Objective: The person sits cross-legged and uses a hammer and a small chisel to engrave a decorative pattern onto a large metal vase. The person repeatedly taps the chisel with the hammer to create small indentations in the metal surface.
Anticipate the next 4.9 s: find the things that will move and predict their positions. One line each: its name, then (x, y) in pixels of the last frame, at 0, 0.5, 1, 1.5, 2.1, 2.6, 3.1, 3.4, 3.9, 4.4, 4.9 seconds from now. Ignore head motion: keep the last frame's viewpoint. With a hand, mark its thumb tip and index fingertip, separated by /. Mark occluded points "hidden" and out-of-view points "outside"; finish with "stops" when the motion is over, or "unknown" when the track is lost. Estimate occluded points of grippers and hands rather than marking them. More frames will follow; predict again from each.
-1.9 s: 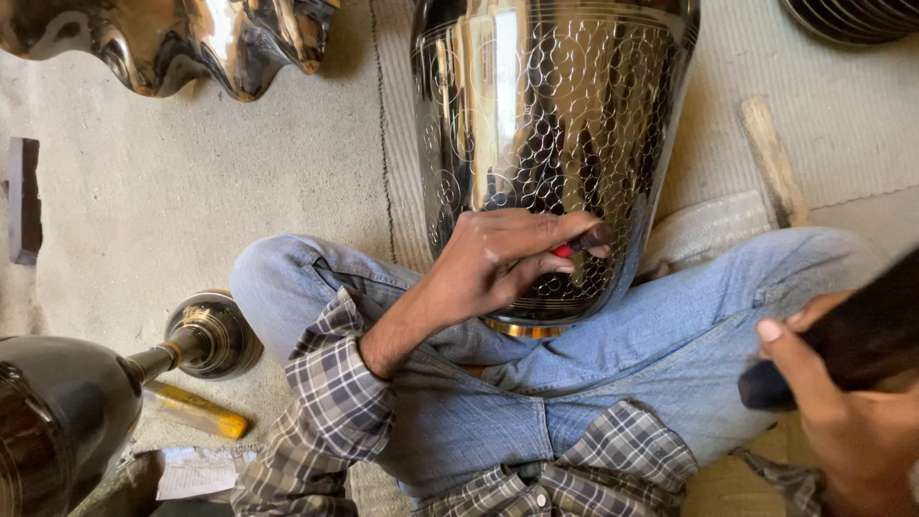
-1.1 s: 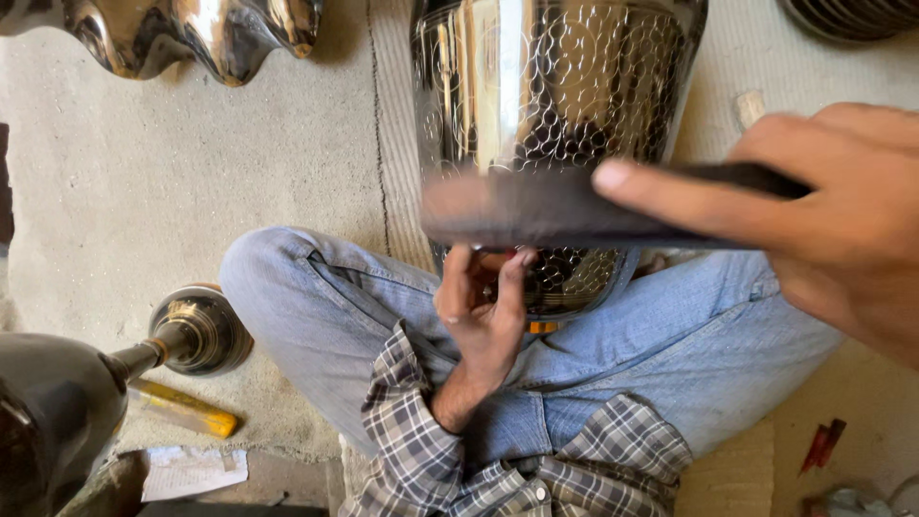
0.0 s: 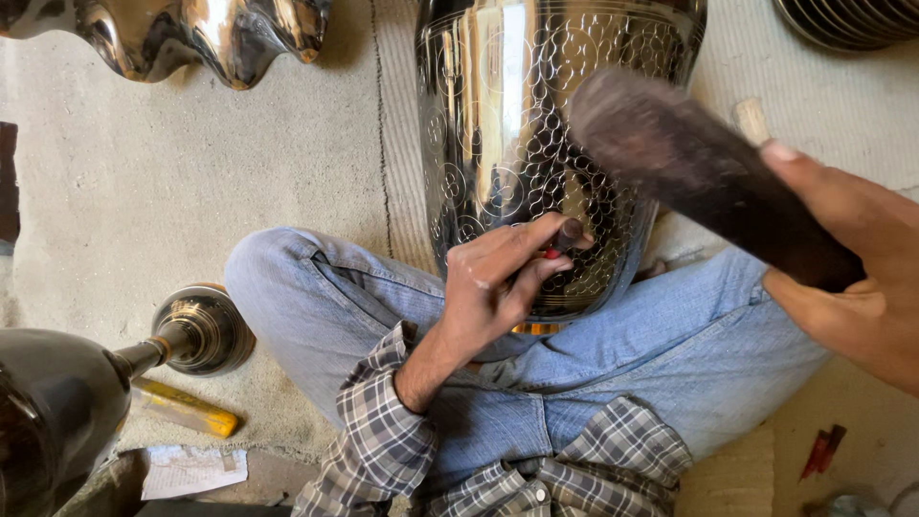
dark wooden mallet stick: (711, 180) (722, 185) (628, 232) (614, 226) (707, 220) (697, 273) (702, 338) (795, 364) (752, 375) (699, 364) (788, 333)
small chisel with red band: (559, 246) (539, 248) (514, 264) (505, 267) (551, 251) (592, 274) (608, 313) (619, 285) (612, 318) (613, 321) (532, 250)
left hand: (560, 263)/(559, 214) (547, 264)/(550, 220) (529, 263)/(522, 241) (526, 264)/(509, 251) (554, 271)/(558, 229) (560, 276)/(599, 256) (578, 304)/(626, 305) (598, 303)/(647, 280) (594, 323)/(640, 322) (592, 325)/(650, 324) (541, 258)/(548, 211)
right hand: (753, 281)/(715, 175) (775, 257)/(751, 162) (736, 279)/(670, 195) (743, 255)/(651, 191) (772, 292)/(769, 231) (721, 326)/(756, 256) (714, 381)/(773, 355) (691, 402)/(744, 379) (664, 418)/(720, 407) (663, 420)/(747, 411) (690, 388)/(784, 327)

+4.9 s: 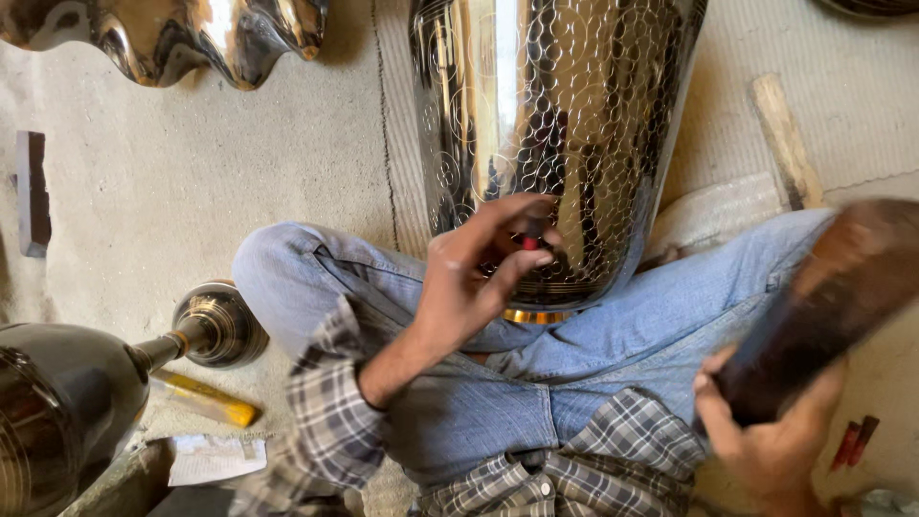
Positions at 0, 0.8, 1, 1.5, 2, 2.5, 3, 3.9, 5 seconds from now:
dark wooden mallet stick: (807, 319) (595, 266) (617, 255) (689, 243) (781, 311) (701, 342) (800, 361) (800, 367) (589, 294)
small chisel with red band: (533, 238) (540, 250) (542, 253) (547, 260) (595, 284) (603, 308) (598, 262) (599, 285) hidden
left hand: (543, 247)/(547, 198) (513, 289)/(440, 271) (521, 275)/(505, 260) (550, 267)/(552, 241) (543, 281)/(598, 271) (575, 310)/(599, 306) (586, 273)/(625, 253) (547, 273)/(610, 269) (517, 294)/(456, 275)
right hand: (703, 378)/(803, 313) (730, 301)/(642, 253) (742, 275)/(628, 234) (761, 314)/(742, 220) (748, 349)/(825, 297) (711, 376)/(747, 341) (703, 385)/(768, 361) (724, 372)/(767, 348) (737, 306)/(630, 275)

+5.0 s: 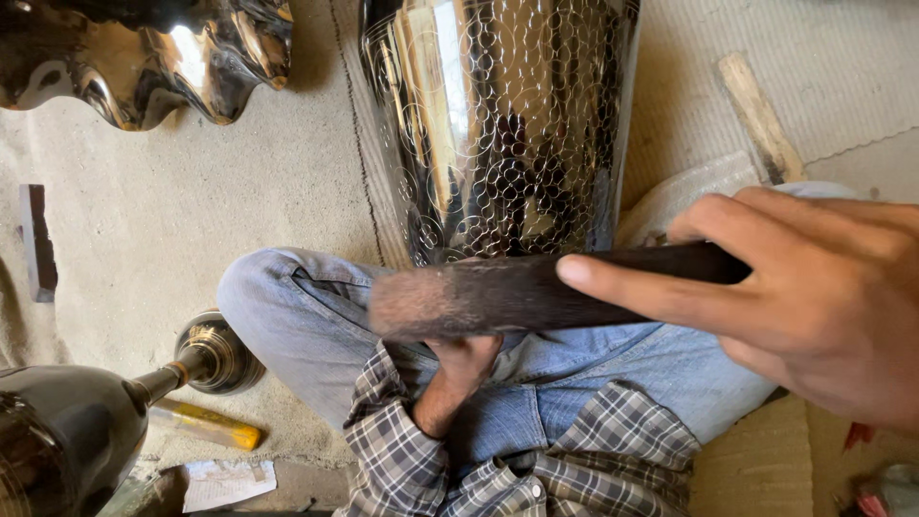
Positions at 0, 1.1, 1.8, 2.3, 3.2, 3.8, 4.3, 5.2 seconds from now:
dark wooden mallet stick: (553, 292) (673, 323) (741, 325) (666, 266) (679, 216) (657, 265) (727, 307) (790, 365)
small chisel with red band: hidden (581, 292) (590, 276) (544, 263) (488, 268) (542, 263) (587, 277) (603, 295)
left hand: (501, 296)/(439, 283) (545, 279)/(601, 272) (543, 276)/(604, 261) (535, 264)/(553, 236) (511, 269)/(482, 250) (544, 267)/(554, 240) (551, 281)/(598, 262) (570, 303)/(628, 292)
right hand: (700, 290)/(587, 270) (696, 371)/(739, 316) (707, 374)/(769, 338) (710, 324)/(731, 246) (761, 287)/(726, 203) (728, 316)/(713, 240) (689, 352)/(739, 314) (687, 401)/(779, 351)

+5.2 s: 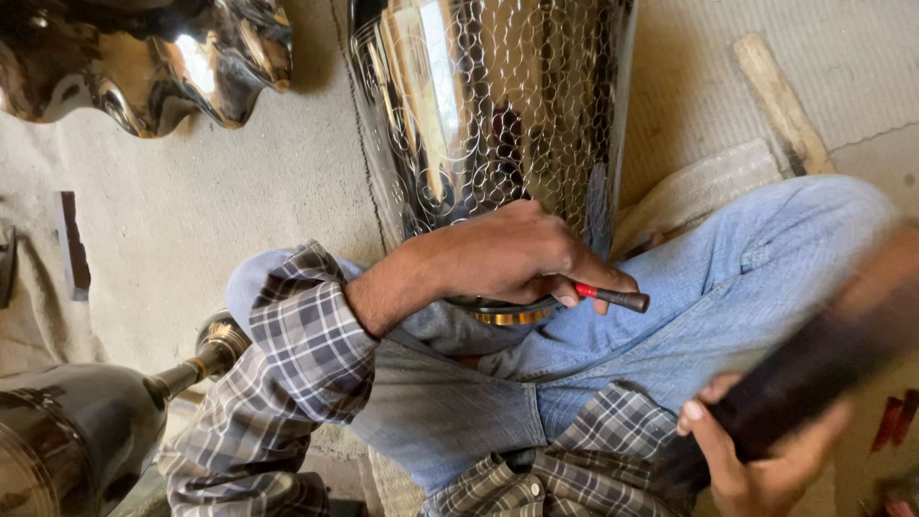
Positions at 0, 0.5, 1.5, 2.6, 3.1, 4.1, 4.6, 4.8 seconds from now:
dark wooden mallet stick: (804, 366) (679, 327) (789, 307) (680, 219) (656, 210) (618, 271) (795, 293) (824, 336)
small chisel with red band: (605, 294) (601, 269) (589, 256) (551, 246) (508, 236) (435, 254) (591, 246) (598, 255)
left hand: (571, 302)/(630, 291) (578, 281)/(618, 269) (542, 249)/(598, 236) (541, 254)/(554, 217) (527, 248)/(511, 210) (490, 270)/(450, 242) (578, 255)/(612, 228) (577, 265)/(621, 242)
right hand: (694, 402)/(794, 351) (652, 400)/(721, 331) (705, 380)/(814, 311) (751, 298)/(747, 215) (758, 274)/(699, 201) (765, 308)/(669, 249) (725, 370)/(767, 318) (733, 397)/(748, 360)

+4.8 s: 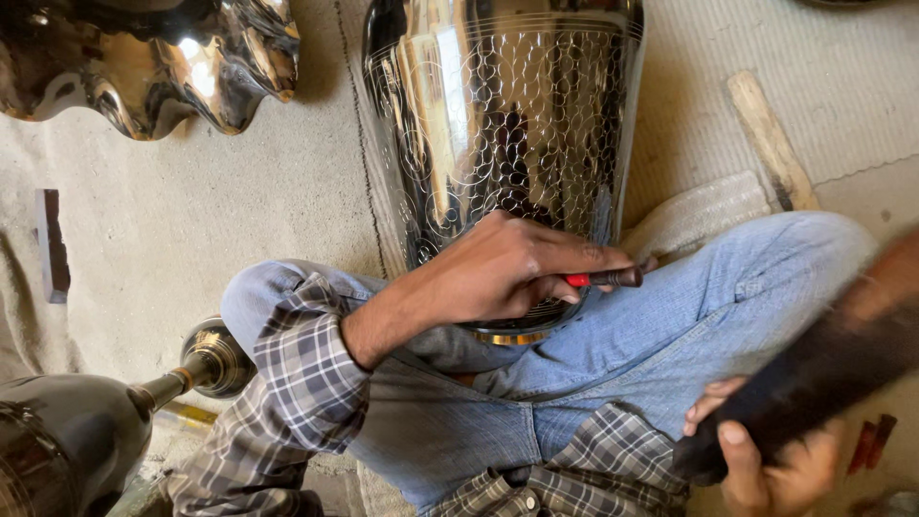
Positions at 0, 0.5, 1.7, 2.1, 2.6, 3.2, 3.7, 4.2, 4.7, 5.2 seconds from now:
dark wooden mallet stick: (811, 366) (729, 351) (696, 347) (680, 298) (665, 256) (683, 219) (758, 300) (865, 343) (682, 199) (663, 225)
small chisel with red band: (597, 279) (604, 295) (607, 309) (578, 261) (534, 259) (530, 252) (601, 279) (576, 257) (531, 241) (506, 257)
left hand: (577, 287)/(621, 268) (573, 293)/(632, 284) (574, 316)/(637, 309) (537, 267)/(591, 243) (537, 264)/(544, 221) (535, 262)/(527, 224) (553, 277)/(608, 263) (545, 271)/(586, 242) (532, 258)/(528, 218) (523, 257)/(493, 217)
right hand: (724, 422)/(738, 386) (654, 409)/(736, 365) (656, 420)/(738, 378) (698, 383)/(772, 306) (769, 324)/(781, 254) (767, 288)/(764, 211) (733, 363)/(768, 307) (782, 337)/(820, 339) (753, 288)/(722, 190) (774, 258)/(683, 197)

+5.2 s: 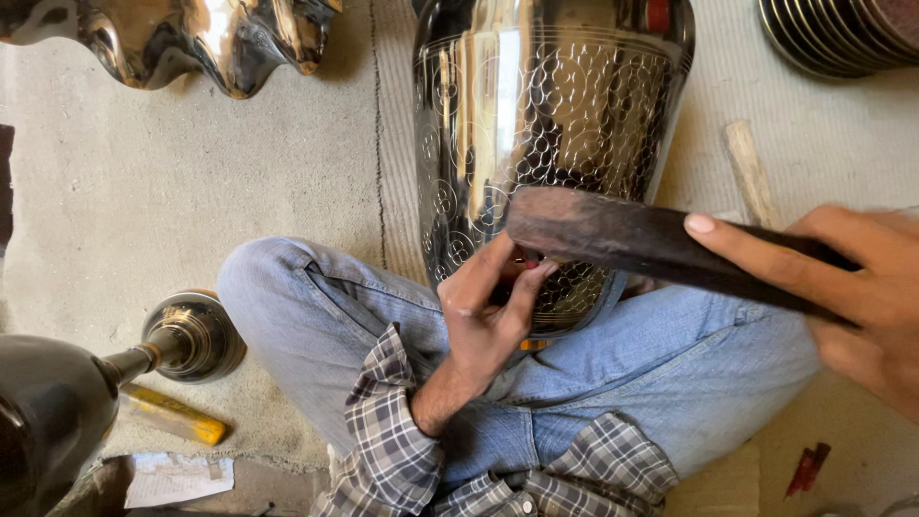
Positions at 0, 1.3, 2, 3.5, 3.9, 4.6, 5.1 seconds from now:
dark wooden mallet stick: (675, 248) (839, 289) (657, 236) (676, 246) (724, 288) (654, 262) (579, 254)
small chisel with red band: (528, 261) (599, 274) (516, 271) (553, 275) (597, 295) (529, 281) (495, 292)
left hand: (543, 263)/(523, 220) (563, 274)/(606, 253) (533, 271)/(521, 238) (550, 292)/(555, 262) (562, 294)/(597, 280) (541, 283)/(543, 263) (519, 291)/(506, 285)
right hand: (770, 291)/(701, 224) (771, 339)/(817, 307) (758, 281)/(717, 216) (753, 310)/(736, 223) (741, 332)/(780, 268) (755, 308)/(696, 228) (726, 270)/(595, 224)

